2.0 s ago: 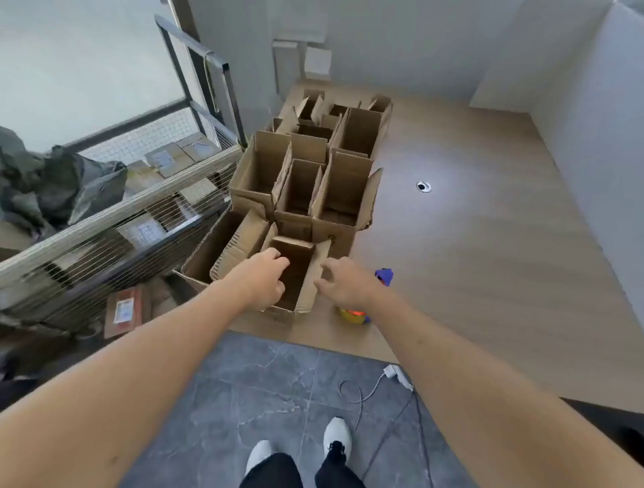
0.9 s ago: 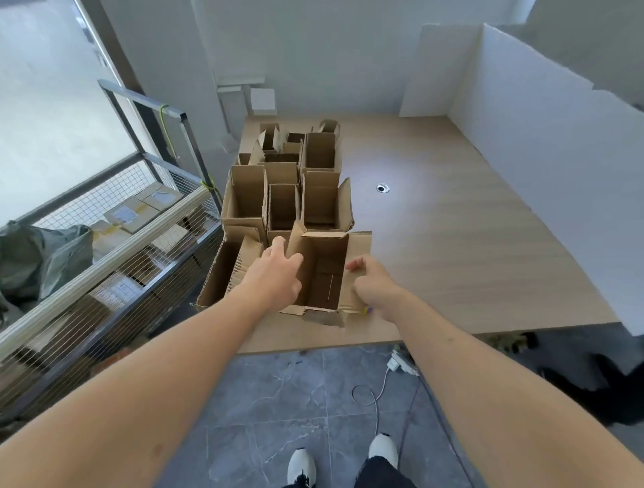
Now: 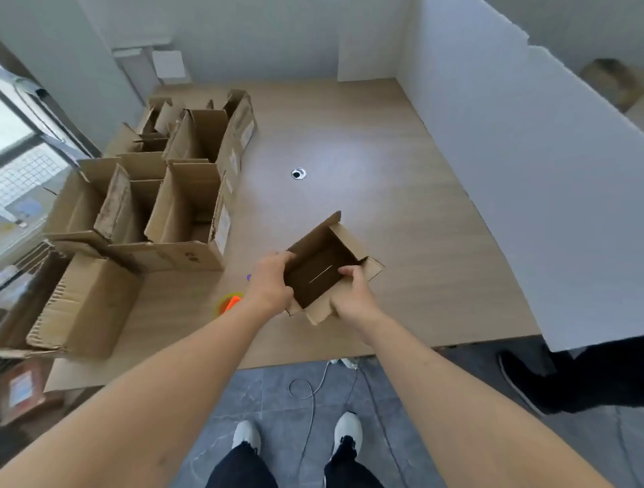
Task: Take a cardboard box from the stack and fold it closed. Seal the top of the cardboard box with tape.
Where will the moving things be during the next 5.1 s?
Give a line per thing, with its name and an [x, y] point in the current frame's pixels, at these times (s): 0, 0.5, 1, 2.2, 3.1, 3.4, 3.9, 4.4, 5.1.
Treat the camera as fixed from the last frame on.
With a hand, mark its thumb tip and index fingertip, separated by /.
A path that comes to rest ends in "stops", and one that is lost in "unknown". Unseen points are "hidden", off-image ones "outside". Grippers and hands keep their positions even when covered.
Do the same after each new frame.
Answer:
small cardboard box: [324, 270] [321, 272] [315, 266] [318, 261] [311, 263] [308, 264] [301, 270] [284, 282] [288, 285]
blue and orange tape dispenser: [235, 299] [235, 299] [235, 299] [235, 299] [249, 291] [245, 294] [236, 290] [244, 275] [266, 267]
left hand: [282, 291]/[293, 257] [293, 271]/[301, 250] [276, 250]/[279, 230] [304, 278]/[301, 249] [261, 312]/[239, 279] [255, 319]/[231, 282] [246, 307]/[230, 270] [237, 293]/[251, 255] [240, 280]/[282, 262]
right hand: [340, 302]/[337, 271] [350, 285]/[352, 263] [339, 277]/[347, 258] [323, 260]/[337, 242] [322, 259]/[329, 242] [320, 261]/[327, 242] [313, 267]/[321, 249] [295, 282]/[300, 262] [304, 287]/[304, 264]

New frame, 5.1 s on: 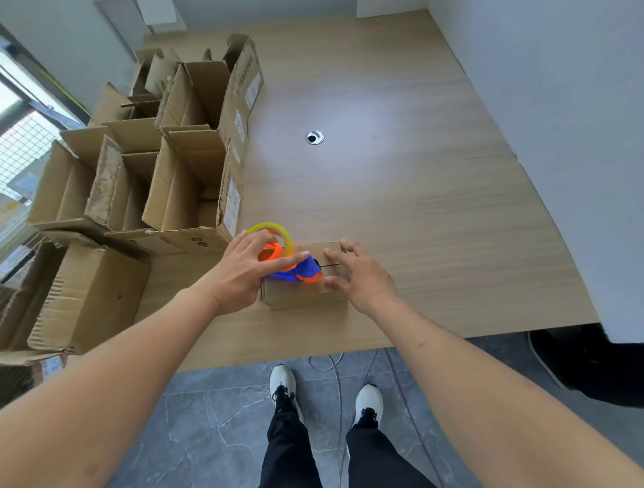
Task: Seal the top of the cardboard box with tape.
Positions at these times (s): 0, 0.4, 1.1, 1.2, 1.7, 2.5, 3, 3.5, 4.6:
blue and orange tape dispenser: [284, 258] [286, 256] [284, 255] [284, 255] [285, 257] [283, 264] [284, 268] [294, 271] [300, 273]
left hand: [255, 272]/[302, 251] [256, 274]/[305, 256] [259, 276]/[307, 254] [260, 277]/[307, 254] [275, 273]/[304, 251] [261, 274]/[299, 254] [260, 275]/[302, 258] [287, 289]/[312, 252] [293, 278]/[312, 243]
right hand: [328, 277]/[326, 249] [336, 261]/[321, 237] [322, 256]/[310, 248] [322, 255]/[311, 243] [328, 261]/[321, 252] [326, 267]/[324, 269] [346, 273]/[341, 276] [349, 277]/[344, 276] [363, 255]/[360, 249]

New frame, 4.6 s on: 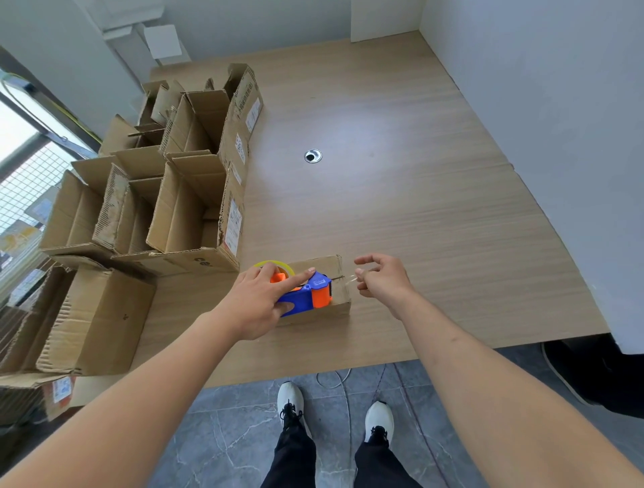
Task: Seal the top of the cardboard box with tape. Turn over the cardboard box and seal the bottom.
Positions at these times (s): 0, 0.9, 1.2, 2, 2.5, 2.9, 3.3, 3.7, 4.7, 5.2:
small cardboard box: [312, 286] [305, 280] [299, 279] [294, 287] [308, 286] [309, 282] [309, 278] [311, 277] [312, 258] [308, 256]
blue and orange tape dispenser: [296, 291] [295, 290] [296, 289] [216, 297] [237, 299] [235, 306] [216, 310] [233, 311] [236, 285] [249, 284]
left hand: [291, 295]/[308, 260] [294, 295]/[313, 259] [297, 294]/[316, 260] [217, 294]/[241, 272] [239, 293]/[258, 275] [235, 300]/[255, 280] [223, 298]/[243, 278] [247, 294]/[265, 283] [234, 300]/[239, 254] [248, 305]/[250, 250]
right hand: [360, 270]/[357, 264] [341, 260]/[339, 247] [333, 268]/[332, 244] [334, 265]/[332, 250] [304, 280]/[326, 254] [301, 278]/[331, 244] [301, 276]/[330, 242] [275, 281]/[324, 243] [305, 306]/[305, 249] [296, 265]/[289, 258]

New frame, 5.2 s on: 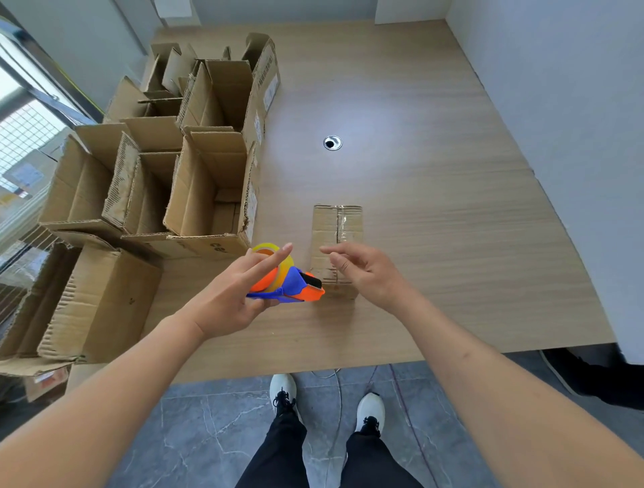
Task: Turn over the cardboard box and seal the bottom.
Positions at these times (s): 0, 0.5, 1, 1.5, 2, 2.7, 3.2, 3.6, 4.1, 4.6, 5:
small cardboard box: [337, 248] [337, 248] [337, 248] [337, 248] [342, 247] [342, 236] [342, 235] [342, 235] [355, 250] [342, 258] [304, 269]
blue and orange tape dispenser: [282, 278] [293, 282] [287, 297] [277, 289] [282, 282] [305, 293] [286, 297] [295, 298] [277, 271] [260, 278] [250, 294]
left hand: [278, 299]/[287, 241] [284, 302]/[303, 247] [284, 292]/[314, 263] [280, 279]/[309, 258] [285, 274]/[315, 256] [303, 290]/[327, 260] [293, 286]/[309, 262] [306, 275]/[303, 271] [273, 276]/[282, 229] [250, 288]/[271, 246] [240, 309]/[265, 268]
right hand: [331, 259]/[322, 252] [326, 274]/[322, 270] [366, 276]/[363, 279] [366, 280]/[365, 280] [351, 285]/[359, 271] [350, 265]/[361, 235] [333, 273]/[360, 235] [330, 273]/[361, 235] [363, 284]/[345, 231] [310, 292]/[328, 271] [302, 303]/[286, 276]

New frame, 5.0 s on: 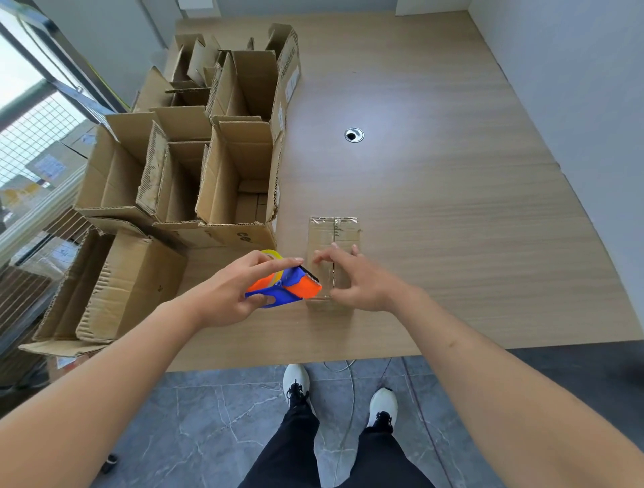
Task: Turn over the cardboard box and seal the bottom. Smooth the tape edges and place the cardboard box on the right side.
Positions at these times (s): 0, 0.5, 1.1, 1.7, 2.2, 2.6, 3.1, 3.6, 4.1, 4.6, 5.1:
small cardboard box: [333, 259] [333, 261] [333, 261] [333, 261] [341, 257] [348, 250] stops
blue and orange tape dispenser: [282, 282] [288, 293] [270, 317] [268, 304] [287, 303] [305, 304] [279, 307] [293, 309] [292, 310] [290, 293] [296, 288]
left hand: [271, 296]/[298, 256] [281, 299]/[306, 262] [271, 306]/[297, 282] [273, 292]/[298, 272] [290, 293]/[315, 271] [305, 297]/[327, 273] [280, 297]/[303, 277] [297, 292]/[315, 275] [300, 287]/[309, 276] [293, 293]/[299, 258] [303, 290]/[293, 252]
right hand: [332, 292]/[315, 266] [322, 274]/[317, 271] [366, 297]/[364, 301] [364, 296]/[364, 293] [372, 303]/[362, 289] [367, 296]/[374, 279] [369, 288]/[371, 278] [365, 289]/[371, 278] [333, 296]/[363, 270] [330, 289]/[362, 266] [331, 295]/[368, 274]

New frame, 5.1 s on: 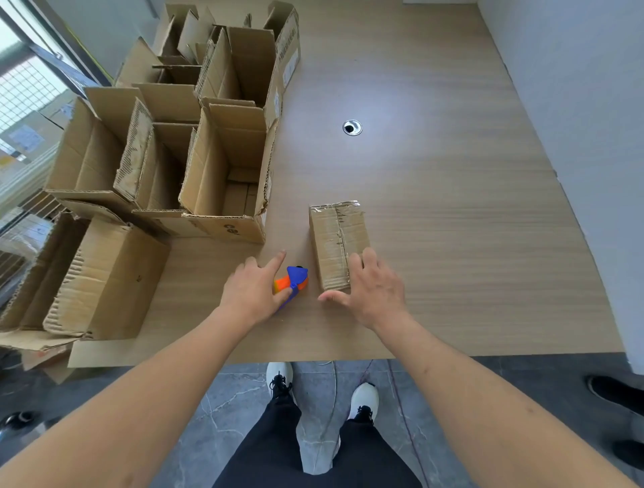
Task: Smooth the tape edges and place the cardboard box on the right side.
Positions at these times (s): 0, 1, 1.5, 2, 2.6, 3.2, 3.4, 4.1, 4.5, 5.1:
small cardboard box: [340, 246] [346, 244] [347, 244] [359, 240] [358, 239] [367, 242] [374, 245] [383, 258] [379, 253] [380, 249]
blue and orange tape dispenser: [283, 286] [261, 291] stops
left hand: [290, 288]/[282, 248] [324, 299]/[341, 275] [322, 293]/[340, 274] [351, 299]/[355, 274] [353, 301]/[361, 271] [363, 285]/[373, 267] [369, 275]/[383, 262] [371, 303]/[371, 255] [364, 297]/[363, 261] [373, 300]/[369, 262]
right hand: [320, 296]/[359, 276] [369, 290]/[372, 277] [374, 286]/[379, 274] [382, 286]/[396, 253] [378, 286]/[388, 250] [366, 294]/[400, 244] [382, 294]/[411, 237] [409, 284]/[399, 224] [380, 311]/[384, 259] [394, 292]/[398, 264]

